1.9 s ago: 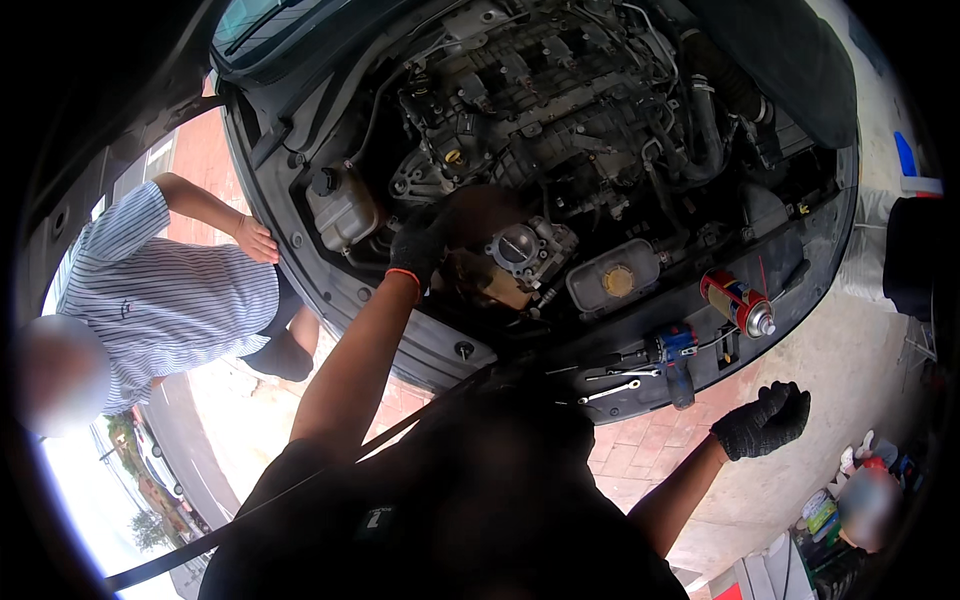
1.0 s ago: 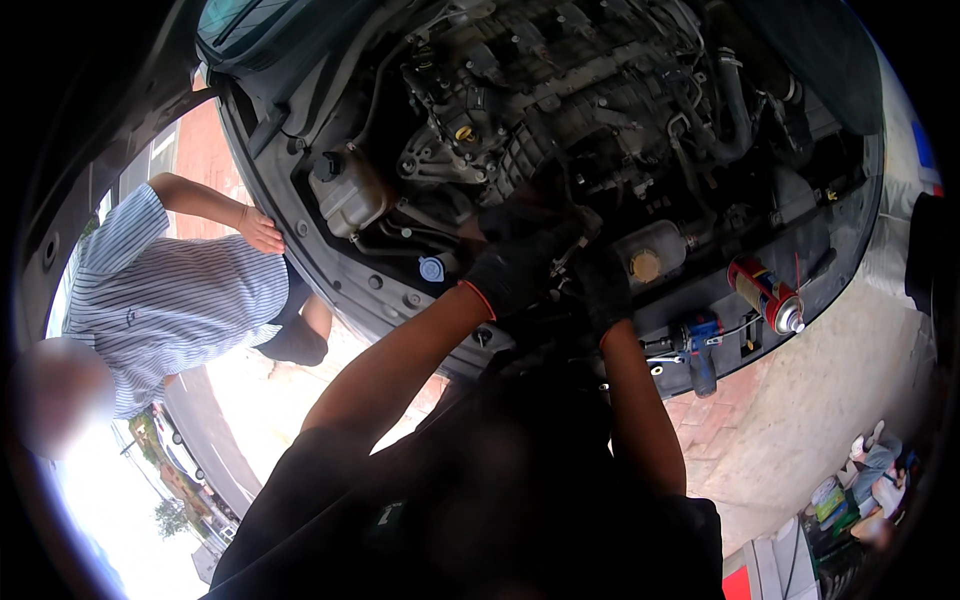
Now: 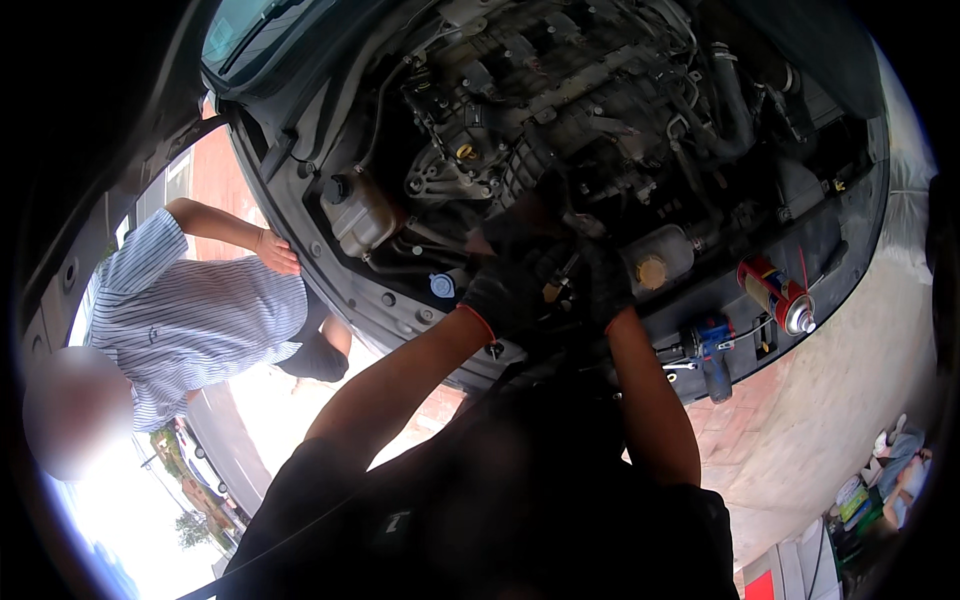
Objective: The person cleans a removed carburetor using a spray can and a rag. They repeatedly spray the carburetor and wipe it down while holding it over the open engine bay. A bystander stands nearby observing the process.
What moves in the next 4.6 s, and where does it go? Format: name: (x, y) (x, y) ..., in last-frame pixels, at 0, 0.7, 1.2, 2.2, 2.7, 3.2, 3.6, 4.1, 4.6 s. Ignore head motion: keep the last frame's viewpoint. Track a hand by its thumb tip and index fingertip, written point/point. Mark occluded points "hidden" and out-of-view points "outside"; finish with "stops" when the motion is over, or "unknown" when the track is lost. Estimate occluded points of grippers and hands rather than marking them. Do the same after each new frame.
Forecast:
silver metal carburetor (throttle body): (567, 252) (566, 251) (547, 247) (564, 246) (564, 251) (569, 239) (562, 251) stops
left hand: (547, 293)/(559, 247) (545, 259)/(571, 225) (510, 263)/(500, 228) (554, 289)/(553, 260) (534, 265)/(543, 242) (549, 279)/(544, 263) (539, 273)/(541, 250) (533, 291)/(522, 279) (543, 282)/(534, 266)

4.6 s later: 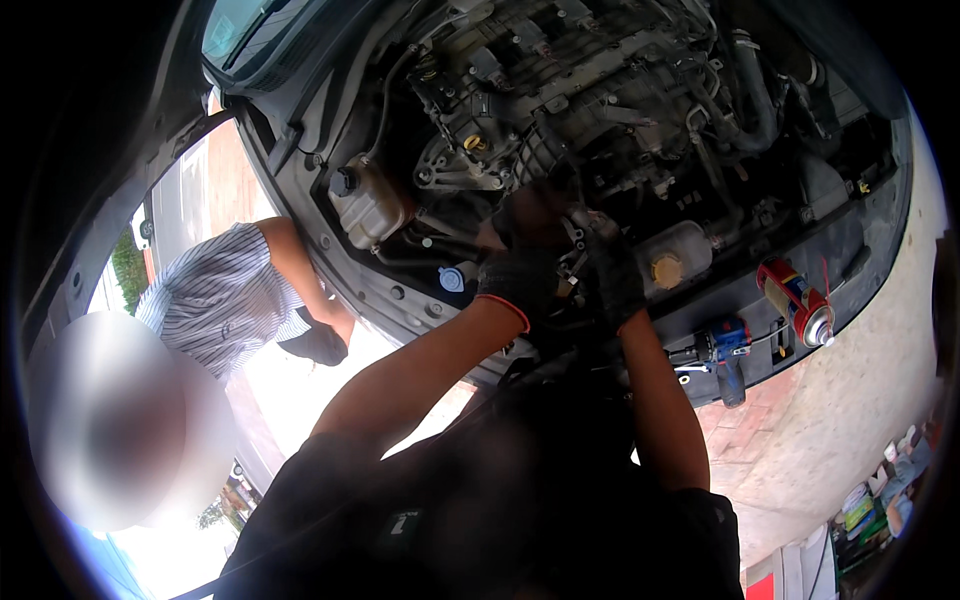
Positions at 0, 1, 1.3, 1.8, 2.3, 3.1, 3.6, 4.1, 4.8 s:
silver metal carburetor (throttle body): (578, 240) (570, 229) (557, 226) (543, 215) (546, 214) (540, 203) (546, 196) stops
red spray can with straw: (795, 301) (795, 301) (795, 301) (795, 301) (795, 301) (697, 301) (605, 267) (608, 241) (612, 237)
dark brown rag: (526, 216) (510, 217) (503, 222) (499, 231) (498, 231) (495, 220) (499, 230) stops
left hand: (555, 278)/(546, 261) (486, 206)/(490, 194) (484, 208)/(493, 201) (553, 266)/(547, 241) (573, 245)/(558, 225) (563, 233)/(545, 214) (571, 227)/(549, 215) (576, 224)/(544, 211) (578, 229)/(552, 208)
right hand: (593, 232)/(589, 212) (591, 235)/(577, 208) (590, 231)/(569, 215) (571, 231)/(566, 217) (791, 380)/(805, 372) (684, 293)/(728, 242) (584, 261)/(574, 200) (586, 237)/(568, 176) (588, 227)/(577, 170)

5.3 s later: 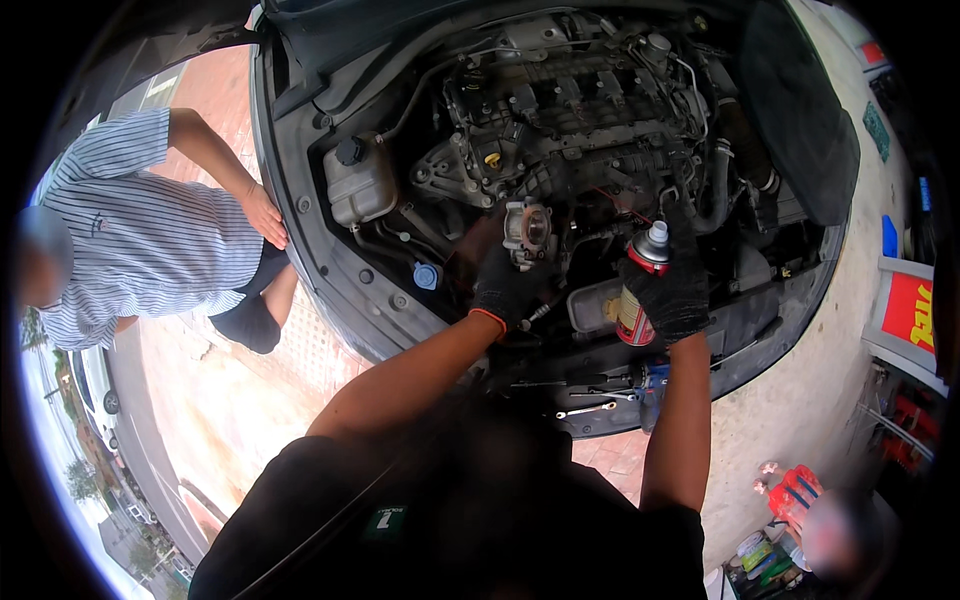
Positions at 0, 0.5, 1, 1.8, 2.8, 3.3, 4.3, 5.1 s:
silver metal carburetor (throttle body): (528, 232) (514, 229) (517, 233) (541, 260) (542, 253) (564, 247) (571, 247) (521, 252)
red spray can with straw: (642, 288) (732, 351) (717, 346) stops
dark brown rag: (480, 243) (474, 233) (477, 237) (485, 237) (511, 208) (530, 200) (516, 192) (472, 220)
left hand: (550, 263)/(534, 245) (526, 261)/(515, 240) (529, 264)/(519, 252) (537, 310)/(527, 291) (523, 221)/(522, 209) (523, 220)/(526, 213) (525, 216)/(519, 196) (467, 244)/(466, 237)
right hand: (631, 268)/(671, 214) (727, 353)/(770, 353) (746, 389)/(773, 387) (575, 264)/(565, 247) (576, 259)/(561, 242) (525, 284)/(535, 261) (577, 264)/(546, 260) (553, 260)/(541, 247)

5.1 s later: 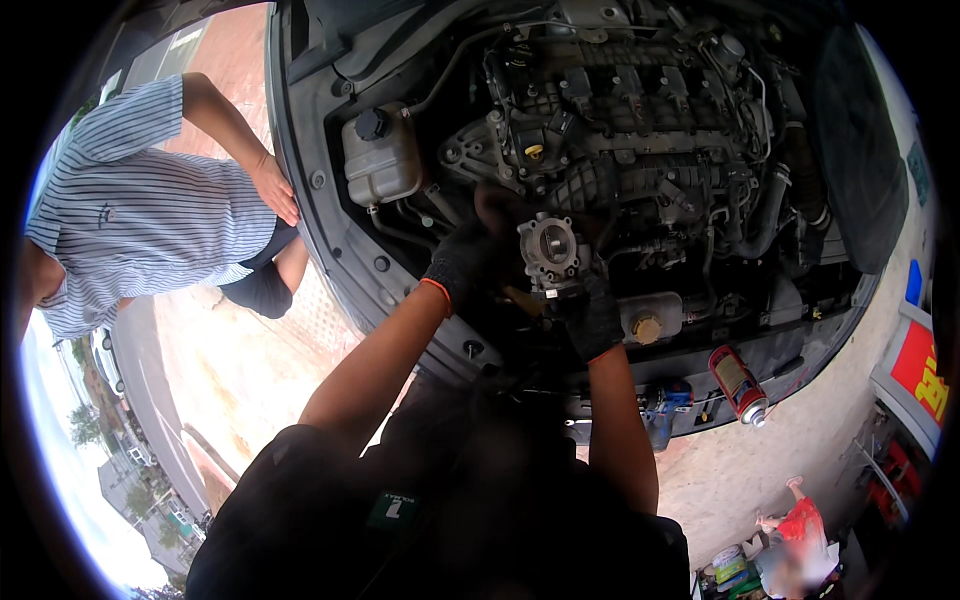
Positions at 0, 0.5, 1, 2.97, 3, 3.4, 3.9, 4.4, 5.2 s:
silver metal carburetor (throttle body): (552, 252) (565, 269) (618, 272) (619, 271) (619, 271) (619, 279) (617, 274) (632, 265) (585, 199)
dark brown rag: (502, 210) (570, 212) (543, 228) (495, 170) (499, 171) (550, 151) (534, 159) (563, 168) (552, 144)
left hand: (494, 235)/(495, 227) (541, 219)/(550, 210) (533, 235)/(520, 199) (482, 205)/(523, 179) (489, 195)/(528, 166) (538, 148)/(553, 98) (500, 198)/(492, 191) (539, 262)/(536, 235) (573, 238)/(563, 206)
right hand: (586, 267)/(574, 249) (587, 280)/(581, 249) (650, 280)/(607, 271) (646, 281)/(604, 269) (644, 282)/(605, 270) (629, 288)/(598, 275) (638, 282)/(601, 271) (642, 285)/(609, 274) (587, 239)/(549, 235)

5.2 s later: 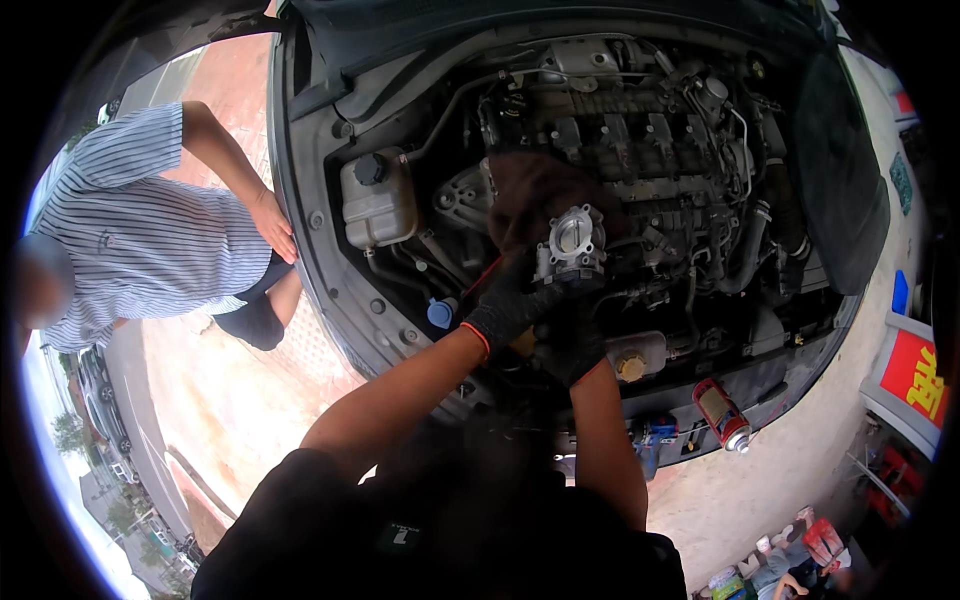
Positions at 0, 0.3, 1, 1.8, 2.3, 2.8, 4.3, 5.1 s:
silver metal carburetor (throttle body): (573, 246) (572, 236) (565, 213) (587, 234) (591, 236) (595, 230) (589, 229) (600, 233)
red spray can with straw: (720, 414) (720, 414) (720, 414) (720, 414) (720, 414) (748, 411) (638, 327) (674, 305)
left hand: (562, 285)/(552, 253) (566, 280)/(550, 249) (558, 272)/(576, 251) (565, 277)/(569, 252) (571, 268)/(562, 250) (571, 252)/(556, 245) (564, 264)/(563, 242) (567, 255)/(563, 238)
right hand: (575, 285)/(538, 281) (619, 339)/(600, 333) (658, 359)/(657, 346) (633, 265)/(636, 259) (696, 445)/(707, 443) (760, 403)/(794, 406) (619, 287)/(641, 248) (641, 270)/(649, 224)

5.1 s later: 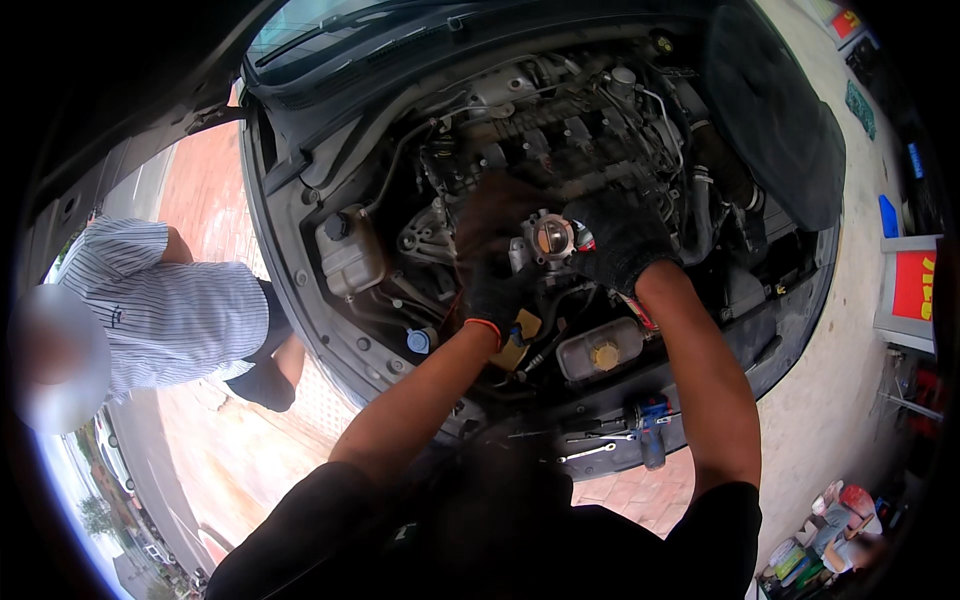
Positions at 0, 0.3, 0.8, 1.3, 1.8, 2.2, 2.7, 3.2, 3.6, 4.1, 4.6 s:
silver metal carburetor (throttle body): (549, 240) (550, 241) (545, 242) (541, 238) (541, 242) (528, 237) (525, 235) (538, 238) (541, 267) (534, 262) (549, 261)
red spray can with straw: (618, 282) (621, 290) (619, 299) (606, 295) (654, 324) (754, 369) (763, 350) stops
dark brown rag: (495, 213) (495, 213) (495, 213) (495, 213) (495, 213) (495, 213) (495, 213) (495, 213) (495, 213) (515, 209) (525, 219)
left hand: (521, 267)/(518, 253) (526, 265)/(513, 250) (528, 276)/(521, 259) (516, 253)/(520, 254) (515, 259)/(512, 250) (515, 275)/(525, 258) (509, 268)/(513, 247) (512, 267)/(527, 267) (482, 289)/(473, 283) (495, 243)/(497, 227) (525, 279)/(532, 265)
right hand: (578, 258)/(576, 216) (582, 265)/(584, 220) (589, 271)/(596, 228) (574, 270)/(584, 226) (653, 301)/(689, 256) (756, 361)/(797, 370) (767, 357)/(801, 362) (589, 322)/(589, 304) (552, 287)/(559, 266) (538, 280)/(549, 259) (533, 281)/(547, 259)

